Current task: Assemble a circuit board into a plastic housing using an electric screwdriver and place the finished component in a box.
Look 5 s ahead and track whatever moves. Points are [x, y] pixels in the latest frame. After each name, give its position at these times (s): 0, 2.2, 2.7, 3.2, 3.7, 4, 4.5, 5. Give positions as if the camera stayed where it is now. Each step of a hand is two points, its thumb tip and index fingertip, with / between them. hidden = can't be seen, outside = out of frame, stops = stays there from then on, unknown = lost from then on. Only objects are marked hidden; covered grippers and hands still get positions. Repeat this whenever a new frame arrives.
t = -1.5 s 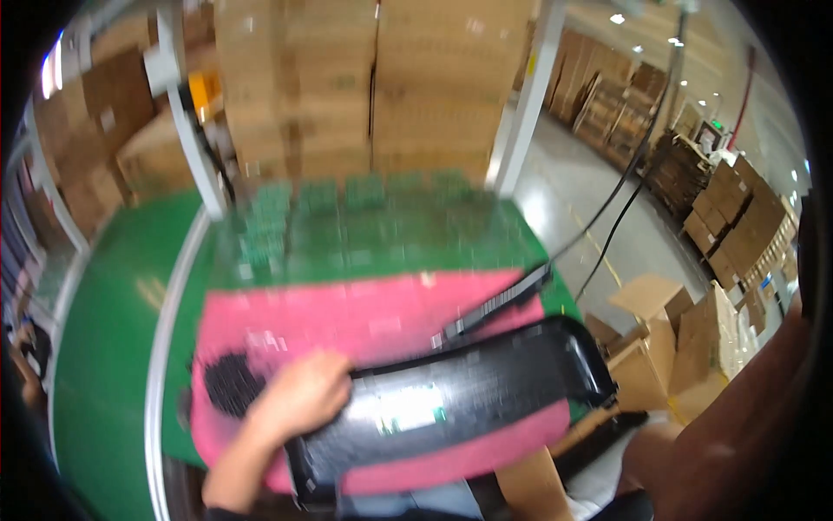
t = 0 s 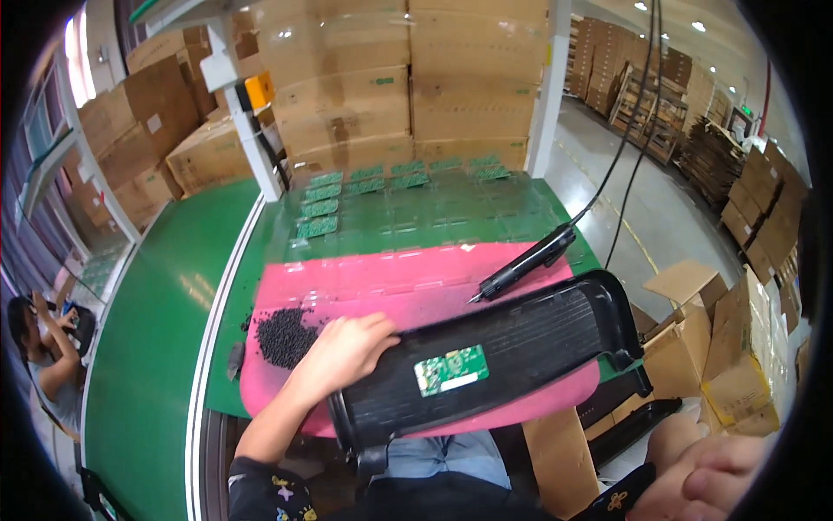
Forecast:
black plastic housing with circuit board: [482, 365] [158, 353] stops
black plastic housing: hidden [501, 376] [463, 361] [466, 361] [461, 369] stops
green circuit board: hidden hidden hidden [406, 184] [396, 253] [419, 312] [452, 330] [443, 358]
left hand: [378, 349]/[373, 338] [422, 342]/[429, 325] [397, 328]/[383, 328] [400, 328]/[384, 328] [377, 297]/[361, 261] [397, 327]/[409, 295] [405, 348]/[413, 303] [405, 384]/[413, 351]

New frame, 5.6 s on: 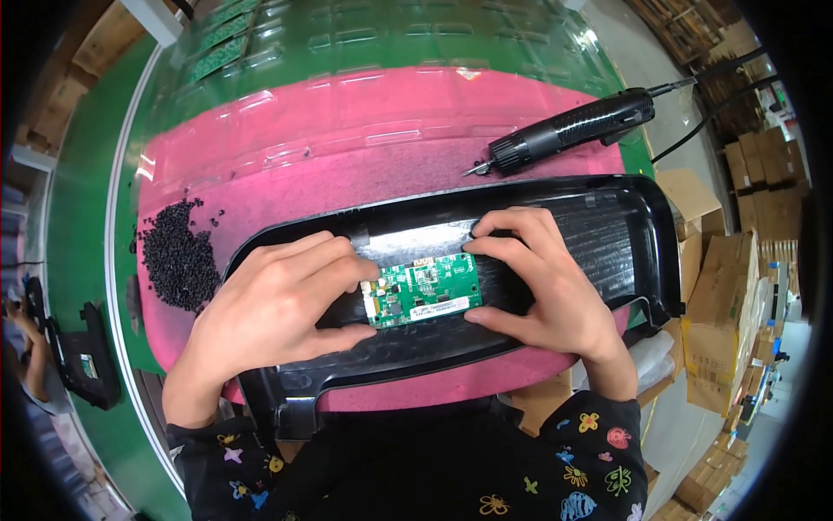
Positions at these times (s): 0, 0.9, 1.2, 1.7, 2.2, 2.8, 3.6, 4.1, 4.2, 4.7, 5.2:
black electric screwdriver: [570, 132] [570, 132] [576, 123] [562, 78] [579, 271] [559, 332] [643, 218] [626, 201] [624, 196] [579, 308] [555, 358]
left hand: [359, 326]/[364, 277] [278, 212]/[265, 185] [223, 212]/[218, 201] [219, 213]/[220, 199] [338, 273]/[339, 258] [346, 283]/[351, 267] [323, 305]/[372, 287] [319, 307]/[379, 282] [317, 306]/[378, 282] [340, 293]/[370, 271] [347, 304]/[323, 298]
right hand: [481, 312]/[475, 249] [569, 216]/[590, 144] [610, 96]/[618, 67] [538, 23]/[563, 16] [743, 359]/[733, 208] [584, 495]/[642, 318] [629, 245]/[618, 154] [598, 219]/[596, 146] [581, 221]/[581, 150] [692, 411]/[700, 254] unknown

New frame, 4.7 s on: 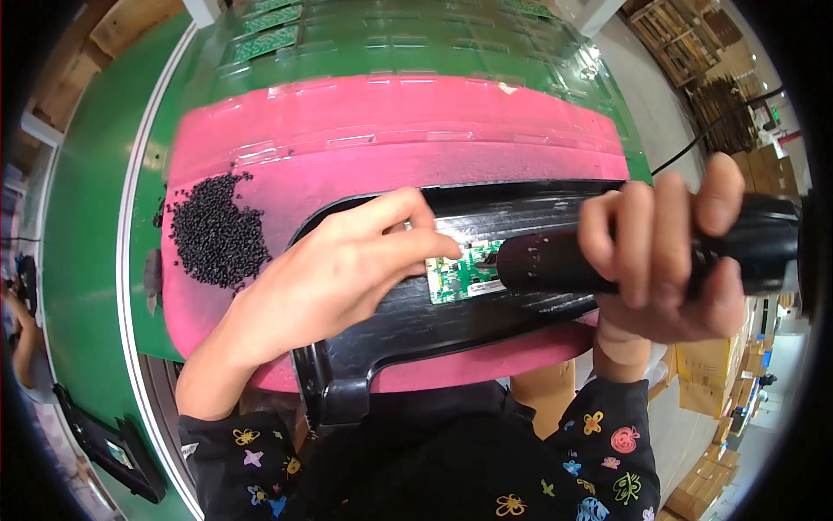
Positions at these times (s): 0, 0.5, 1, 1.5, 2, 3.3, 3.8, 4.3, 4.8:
black electric screwdriver: [644, 254] [642, 279] [624, 226] [603, 175] [609, 207] [614, 249] [599, 290] [623, 301] [642, 299]
left hand: [409, 274]/[445, 252] [440, 276]/[436, 263] [409, 240]/[403, 219] [398, 239]/[412, 218] [414, 253]/[439, 216] [415, 224]/[419, 214] [428, 249]/[424, 229] [436, 286]/[429, 270] [442, 308]/[447, 273]
right hand: [725, 281]/[710, 207] [770, 334]/[770, 242] [648, 246]/[623, 165] [520, 205]/[526, 157] [640, 198]/[595, 147] [598, 300]/[571, 223] [503, 390]/[510, 289] [695, 368]/[672, 274] [726, 357]/[710, 264]

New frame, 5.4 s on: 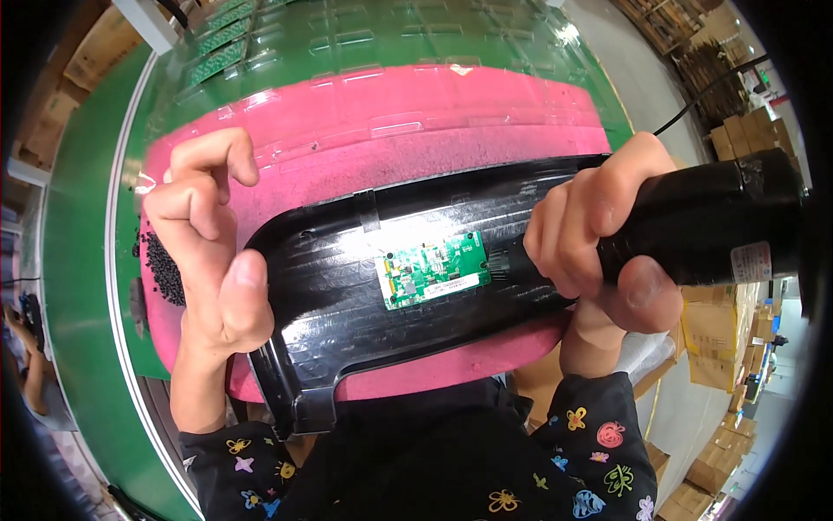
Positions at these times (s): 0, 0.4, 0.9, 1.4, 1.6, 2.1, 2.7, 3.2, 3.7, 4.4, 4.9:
black plastic housing: [445, 267] [445, 267] [445, 270] [460, 277] [473, 245] hidden hidden hidden hidden hidden hidden
green circuit board: [433, 270] [433, 270] [433, 270] [439, 289] [426, 283] hidden hidden hidden hidden hidden hidden
black electric screwdriver: [651, 232] [647, 237] [641, 190] [534, 113] stops
white foam wrapping sheet: hidden hidden hidden [634, 360] [634, 360] [634, 360] [677, 362] [724, 370] [690, 426] [601, 368] [690, 413]
left hand: [261, 259]/[213, 209] [297, 220]/[281, 188] [324, 226]/[328, 192] [340, 250]/[326, 232] [309, 236]/[305, 222] [54, 389]/[32, 348] unknown
right hand: [632, 278]/[613, 193] [607, 350]/[574, 225] [660, 229]/[589, 165] [607, 125]/[658, 96] [634, 268]/[715, 272] [578, 327]/[616, 338] [697, 286]/[677, 290] [796, 324]/[777, 325] unknown

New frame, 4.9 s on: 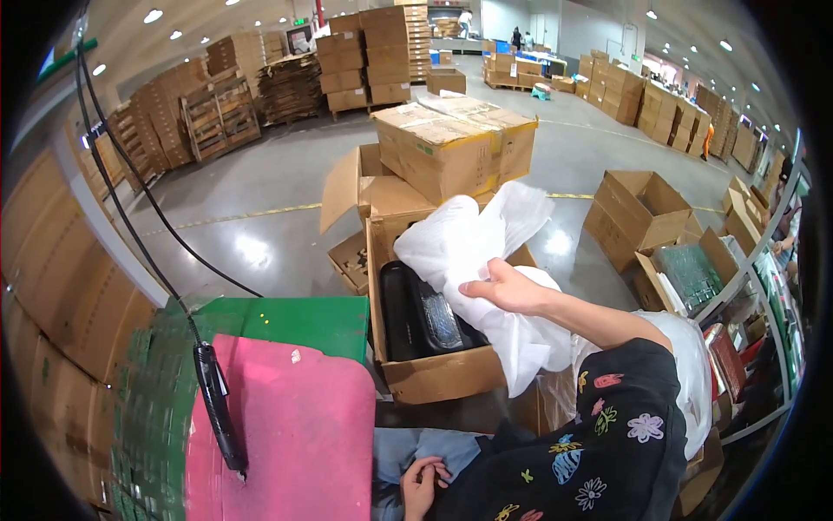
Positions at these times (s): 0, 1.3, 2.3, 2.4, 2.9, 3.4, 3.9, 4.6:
white foam wrapping sheet: [484, 274] [494, 301] [463, 359] [459, 357] [461, 381] [427, 383] [507, 329] [602, 408]
left hand: [432, 464]/[440, 458] [426, 466]/[433, 459] [457, 421]/[437, 400] [457, 420]/[440, 401] [495, 428]/[474, 391] [437, 400]/[418, 384] [446, 401]/[434, 390] [417, 422]/[411, 413]
right hand: [462, 286]/[475, 295] [497, 363]/[497, 347] [485, 394]/[473, 398] [482, 375]/[468, 379] [467, 341]/[459, 344] [481, 369]/[472, 331] [522, 319]/[527, 293] [600, 455]/[598, 446]

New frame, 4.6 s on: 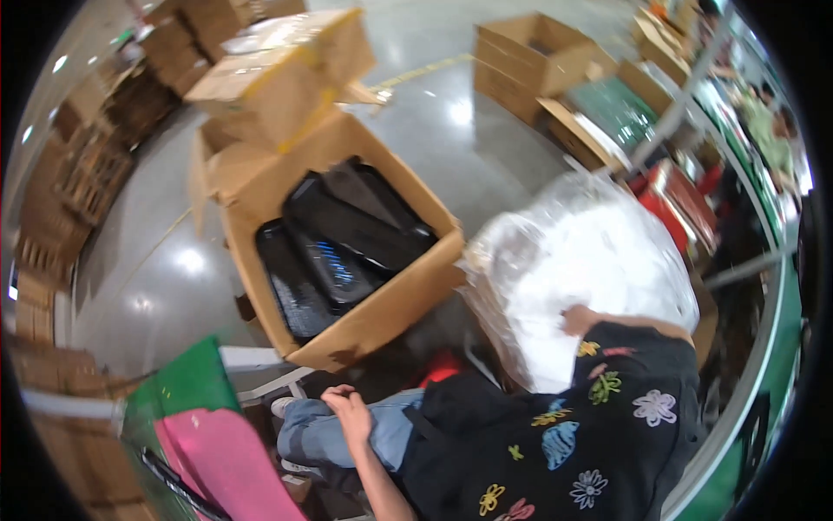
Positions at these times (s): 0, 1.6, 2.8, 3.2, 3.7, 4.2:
black plastic housing: [358, 228] [358, 228] [297, 214] [217, 396] [266, 514] [275, 517]
white foam wrapping sheet: [573, 293] [587, 231] [587, 231] hidden hidden hidden
left hand: [362, 387]/[352, 381] [378, 394]/[351, 388] [375, 365]/[313, 357] outside/[276, 499] outside outside
right hand: [589, 340]/[585, 329] [406, 280]/[402, 270] [296, 246]/[307, 242] [272, 448]/[233, 473] [295, 513]/[272, 511] outside

